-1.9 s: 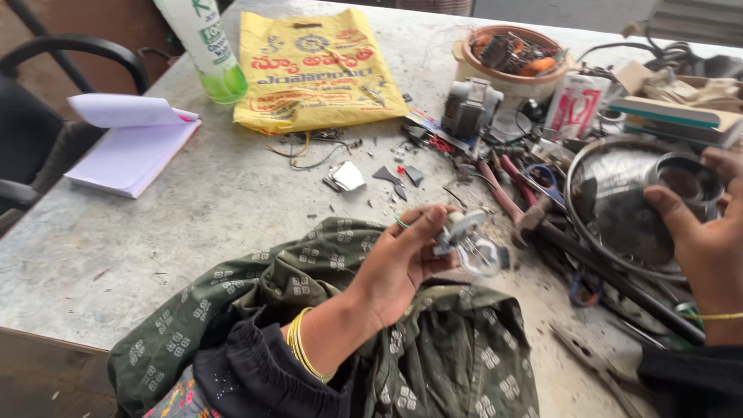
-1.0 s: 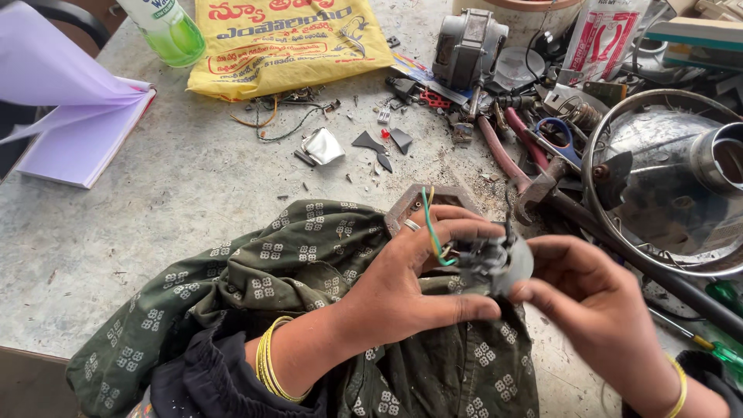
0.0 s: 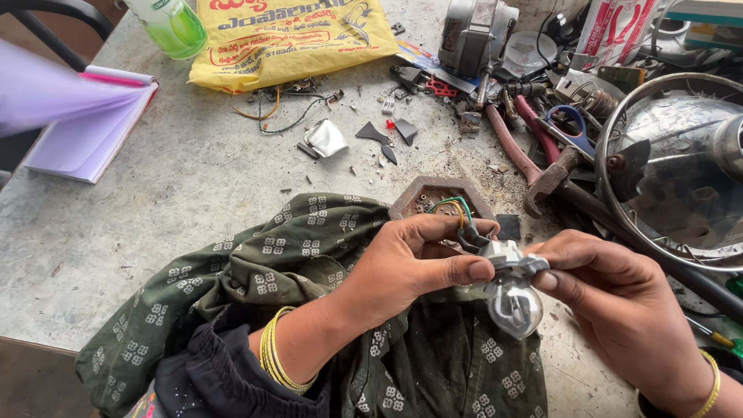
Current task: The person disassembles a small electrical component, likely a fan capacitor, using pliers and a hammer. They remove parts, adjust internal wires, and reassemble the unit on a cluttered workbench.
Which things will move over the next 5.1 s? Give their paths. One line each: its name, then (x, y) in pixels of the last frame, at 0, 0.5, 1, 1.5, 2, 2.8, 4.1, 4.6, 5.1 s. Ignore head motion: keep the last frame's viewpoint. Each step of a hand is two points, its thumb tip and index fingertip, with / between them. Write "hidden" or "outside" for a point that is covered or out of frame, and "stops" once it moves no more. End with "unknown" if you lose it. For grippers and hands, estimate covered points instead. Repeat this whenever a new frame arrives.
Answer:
glass bulb in metal holder with wires: (509, 276) (513, 280) (507, 262) (499, 280) (501, 287) (460, 242) (433, 267) (461, 294) (467, 289)
metal needle-nose pliers: (626, 359) (626, 359) (626, 359) (626, 359) (626, 359) (626, 359) (520, 307) (516, 327) (535, 303)
left hand: (481, 270)/(497, 229) (490, 311)/(485, 252) (484, 284)/(493, 227) (482, 268)/(499, 253) (478, 264)/(499, 258) (452, 241)/(481, 205) (434, 224)/(461, 254) (477, 255)/(475, 300) (478, 288)/(498, 271)
right hand: (547, 282)/(532, 274) (534, 304)/(540, 291) (533, 298)/(541, 240) (528, 309)/(526, 263) (533, 311)/(522, 271) (655, 287)/(632, 264) (522, 349)/(535, 281) (511, 383)/(524, 313) (538, 319)/(539, 271)

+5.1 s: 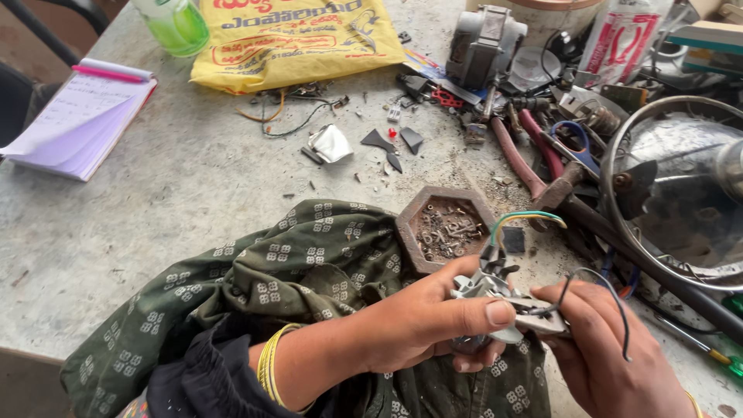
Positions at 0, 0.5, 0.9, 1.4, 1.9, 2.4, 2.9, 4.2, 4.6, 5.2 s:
glass bulb in metal holder with wires: (482, 304) (486, 300) (490, 300) (495, 323) (473, 308) (472, 294) (481, 304) (472, 380) (474, 382) (452, 274)
metal needle-nose pliers: (546, 318) (541, 316) (538, 317) (566, 340) (546, 325) (524, 335) (519, 331) (526, 404) (550, 394) (542, 317)
left hand: (496, 304)/(511, 286) (505, 319)/(503, 266) (508, 326)/(509, 275) (529, 384)/(523, 311) (496, 347)/(495, 285) (506, 322)/(490, 260) (490, 331)/(493, 272) (451, 402)/(488, 367) (455, 396)/(489, 352) (468, 319)/(475, 250)
right hand: (545, 334)/(549, 286) (540, 336)/(532, 307) (539, 344)/(518, 324) (555, 346)/(559, 316) (528, 351)/(528, 345) (513, 364)/(502, 323) (511, 370)/(500, 325) (561, 403)/(540, 380) (570, 391)/(543, 358) (557, 345)/(545, 303)

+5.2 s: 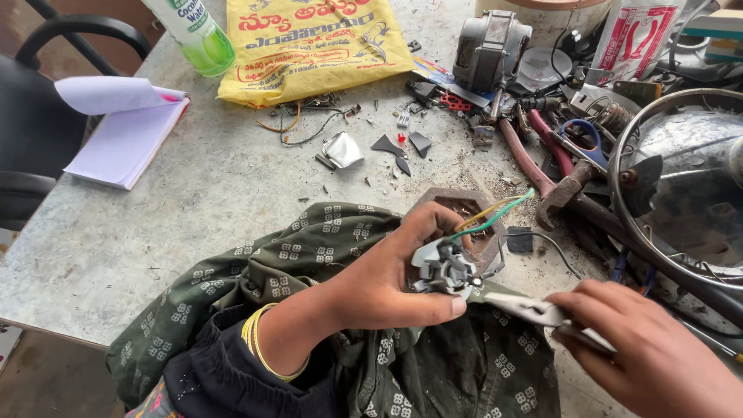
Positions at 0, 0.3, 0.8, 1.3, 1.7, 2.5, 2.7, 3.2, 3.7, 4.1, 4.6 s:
glass bulb in metal holder with wires: (443, 268) (464, 286) (459, 287) (453, 247) (447, 220) (487, 273) (527, 302) (525, 310) (528, 310) (524, 312) (514, 299)
metal needle-nose pliers: (548, 316) (542, 337) (617, 337) (569, 306) (556, 380) stops
left hand: (457, 311)/(467, 246) (469, 332)/(485, 272) (471, 335)/(475, 267) (460, 289)/(451, 215) (443, 243)/(444, 190) (468, 306)/(472, 258) (486, 334)/(498, 288) (499, 341)/(490, 276) (504, 340)/(489, 277) (505, 333)/(474, 286) (489, 327)/(497, 275)
right hand: (567, 345)/(555, 303) (560, 361)/(549, 321) (610, 367)/(600, 325) (586, 333)/(578, 298) (614, 283)/(624, 241) (559, 327)/(569, 248) (542, 338)/(542, 263) (539, 347)/(554, 291) (549, 345)/(558, 301) (550, 343)/(562, 304) (634, 325)/(563, 268)

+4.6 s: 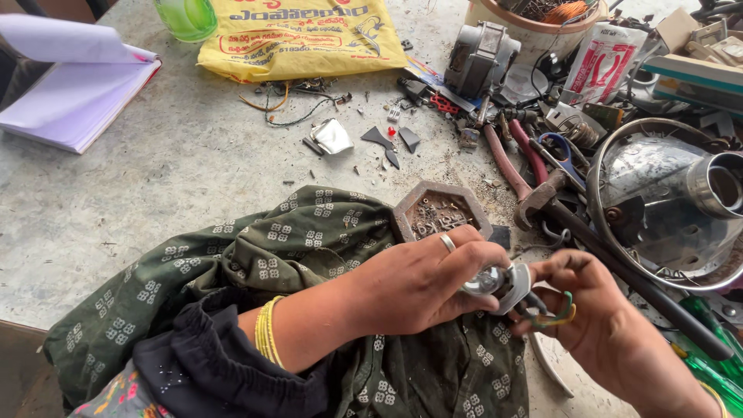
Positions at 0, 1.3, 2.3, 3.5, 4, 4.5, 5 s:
glass bulb in metal holder with wires: (509, 286) (509, 329) (542, 296) (537, 288) (543, 295) (530, 311) (525, 313)
left hand: (489, 310)/(499, 262) (528, 341)/(518, 298) (531, 334)/(545, 258) (536, 311)/(534, 266) (556, 338)/(535, 262) (549, 361)/(527, 272) (529, 336)/(537, 279)
right hand: (617, 309)/(547, 261) (512, 361)/(494, 326) (507, 320)/(517, 274) (550, 288)/(550, 275) (561, 279)/(550, 286) (556, 298)/(549, 295) (545, 290)/(539, 285)

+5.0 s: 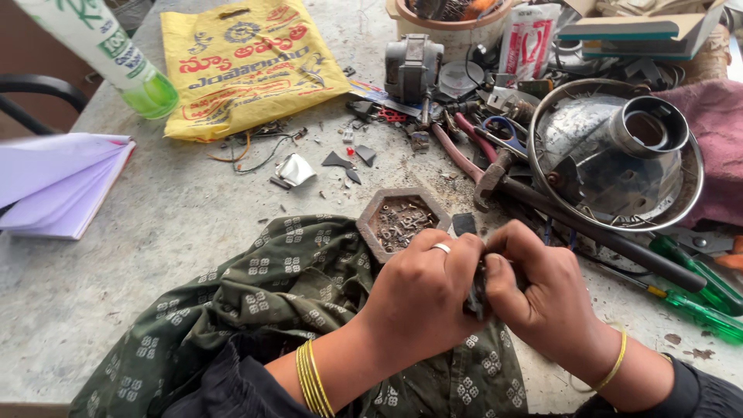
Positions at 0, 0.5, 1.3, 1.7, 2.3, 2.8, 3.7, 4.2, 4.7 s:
glass bulb in metal holder with wires: (478, 288) (475, 310) (453, 261) (439, 282) (430, 285) (441, 314) (429, 283) (430, 311) (445, 314)
left hand: (485, 308)/(476, 254) (493, 335)/(471, 286) (470, 290)/(445, 227) (474, 304)/(448, 259) (446, 326)/(452, 263) (449, 350)/(454, 295) (453, 326)/(446, 268) (444, 361)/(448, 296) (456, 327)/(451, 261)
right hand: (493, 263)/(490, 259) (492, 289)/(492, 280) (463, 228)/(479, 246) (449, 269)/(457, 255) (505, 277)/(470, 243) (463, 355)/(458, 290) (527, 255)/(484, 233) (534, 279)/(489, 260) (479, 334)/(472, 302)

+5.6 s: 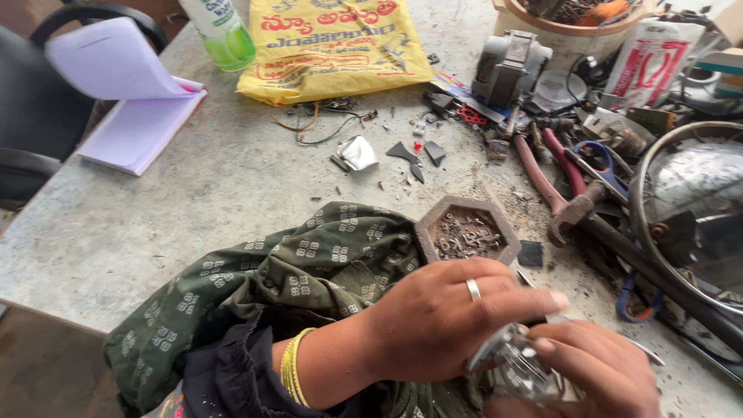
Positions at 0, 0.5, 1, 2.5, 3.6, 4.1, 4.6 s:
glass bulb in metal holder with wires: (514, 360) (507, 334) (493, 328) (495, 388) (532, 330) (559, 354) (585, 338)
left hand: (514, 334)/(557, 294) (527, 393)/(531, 275) (499, 397)/(528, 313) outside/(533, 371) (529, 375)/(519, 291) (540, 360)/(527, 377) (518, 325)/(548, 371)
right hand: (502, 399)/(557, 342) (556, 354)/(595, 305) (566, 343)/(594, 310) (512, 412)/(519, 359) (573, 277)/(551, 296) (627, 306)/(586, 313) (594, 303)/(599, 274)

